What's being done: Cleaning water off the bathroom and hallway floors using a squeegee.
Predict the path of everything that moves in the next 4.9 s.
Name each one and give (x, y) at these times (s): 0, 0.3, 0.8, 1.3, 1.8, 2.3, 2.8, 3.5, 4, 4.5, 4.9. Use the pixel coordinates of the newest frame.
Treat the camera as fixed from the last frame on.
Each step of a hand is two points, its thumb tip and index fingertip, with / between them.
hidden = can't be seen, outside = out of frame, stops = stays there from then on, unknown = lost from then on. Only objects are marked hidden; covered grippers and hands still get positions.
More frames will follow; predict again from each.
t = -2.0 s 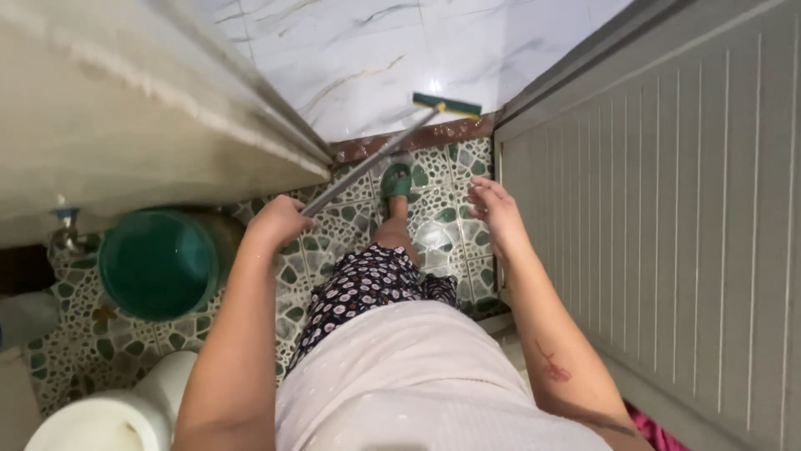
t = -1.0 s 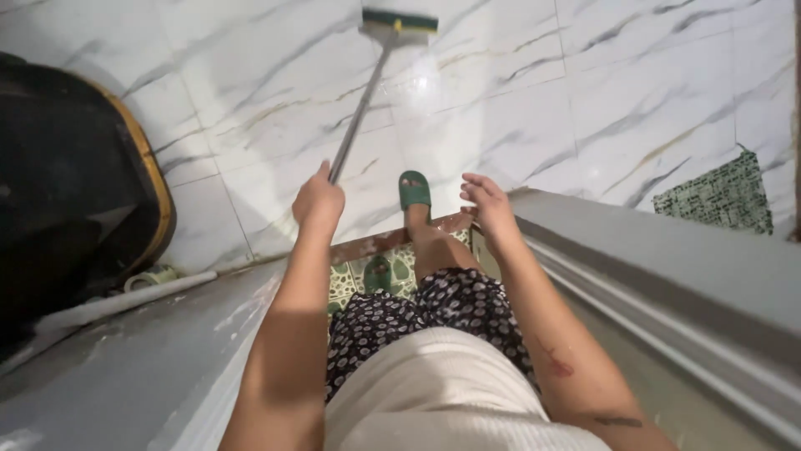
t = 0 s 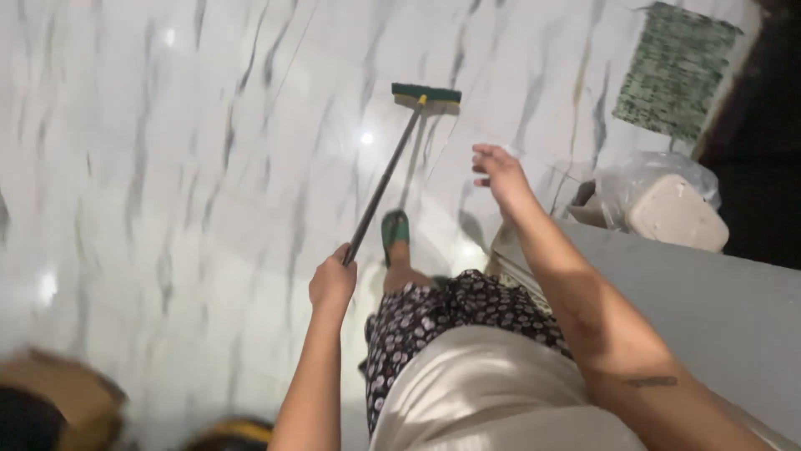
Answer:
long-handled green and yellow squeegee: (392, 167) (450, 84) outside outside outside outside outside outside outside (565, 82) (479, 40)
left hand: (351, 263)/(347, 244) (380, 161)/(380, 146) (479, 24)/(478, 13) outside outside outside outside outside outside (482, 57)/(491, 57) outside
right hand: (480, 163)/(472, 154) (524, 150)/(519, 142) (603, 93)/(595, 88) (662, 59)/(647, 67) (632, 21)/(618, 34) (640, 63)/(627, 74) (627, 69)/(613, 80) (612, 86)/(602, 96) (583, 126)/(576, 131) (516, 199)/(512, 199) (518, 158)/(512, 159)

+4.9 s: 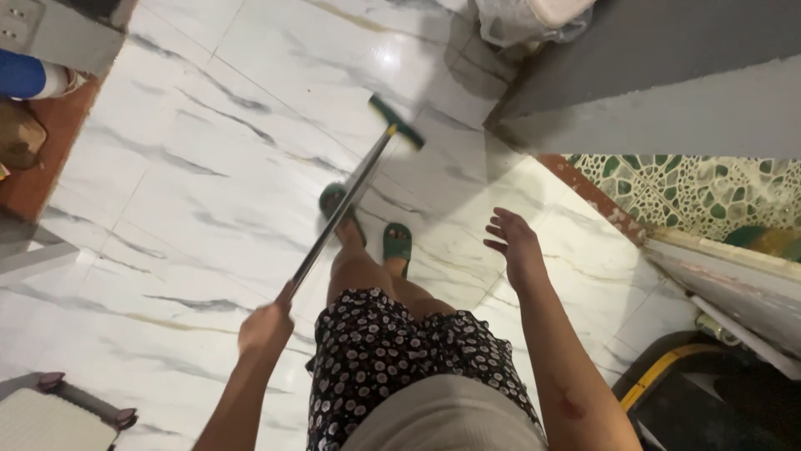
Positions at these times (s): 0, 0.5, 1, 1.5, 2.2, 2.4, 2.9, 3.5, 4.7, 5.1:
long-handled green and yellow squeegee: (347, 200) (408, 119) (265, 183) (181, 38) (265, 177) (276, 107) (356, 213) (242, 118) (448, 272) (439, 124)
left hand: (285, 313)/(289, 282) (353, 189)/(355, 172) (190, 282)/(193, 253) (190, 127)/(190, 117) (256, 298)/(251, 279) (288, 213)/(281, 202) (393, 337)/(370, 314) (288, 184)/(271, 170) (525, 359)/(498, 340) (485, 183)/(466, 172)
right hand: (507, 219)/(496, 210) (502, 242)/(494, 233) (391, 203)/(392, 191) (404, 220)/(405, 211) (402, 191)/(400, 187) (444, 161)/(439, 158) (447, 152)/(439, 149) (463, 138)/(455, 137) (516, 209)/(504, 207) (584, 164)/(569, 157)

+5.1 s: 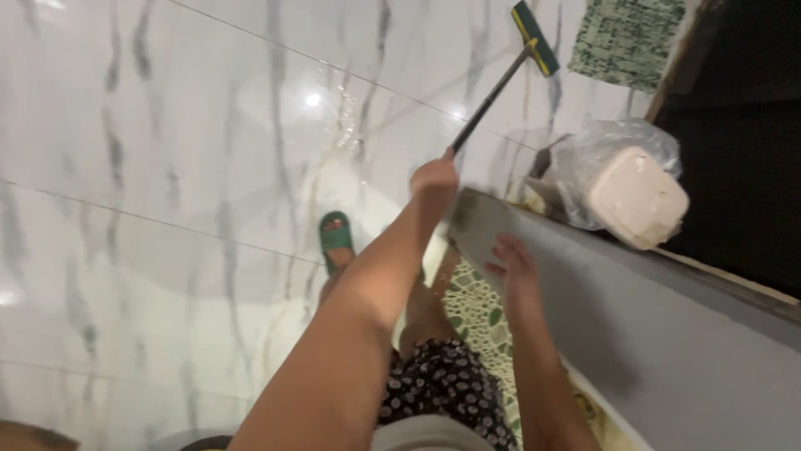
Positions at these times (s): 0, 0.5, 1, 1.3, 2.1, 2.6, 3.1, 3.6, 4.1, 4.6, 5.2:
long-handled green and yellow squeegee: (493, 96) (403, 204) (360, 216) (324, 153) (341, 260) (365, 226) (348, 326) (392, 359) (421, 254) (414, 336) (426, 378)
left hand: (443, 170)/(446, 150) (332, 311)/(338, 273) (320, 342)/(320, 310) (328, 246)/(319, 220) (338, 372)/(325, 352) (363, 313)/(347, 293) (349, 425)/(340, 405) (417, 445)/(403, 429) (427, 313)/(421, 312) (446, 414)/(442, 418) (469, 447)/(468, 448)
right hand: (505, 244)/(500, 235) (473, 247)/(467, 238) (443, 248)/(435, 236) (450, 294)/(441, 282) (449, 334)/(442, 324) (467, 344)/(459, 330) (459, 346)/(449, 334) (515, 342)/(505, 332) (546, 345)/(535, 334) (540, 377)/(530, 368) (535, 395)/(526, 388)

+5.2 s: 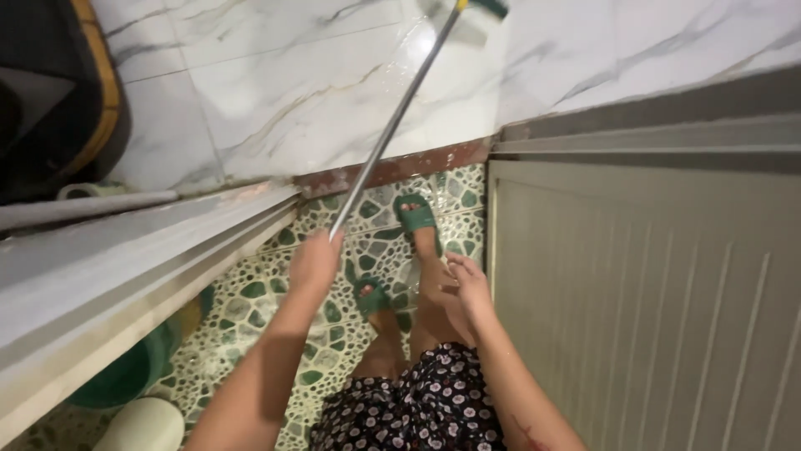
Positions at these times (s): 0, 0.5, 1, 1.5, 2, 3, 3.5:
long-handled green and yellow squeegee: (404, 106) outside (403, 50) (351, 220) (386, 202) (351, 271) (333, 238)
left hand: (341, 230)/(327, 242) (426, 50)/(420, 59) (372, 185)/(362, 189) (327, 365)/(315, 365) (356, 337)/(351, 336) (312, 407)/(311, 380) (329, 364)/(323, 338)
right hand: (454, 264)/(448, 255) (542, 225)/(532, 220) (523, 224)/(512, 221) (461, 288)/(452, 283) (483, 318)/(474, 309) (477, 319)/(492, 294) (459, 334)/(472, 304)

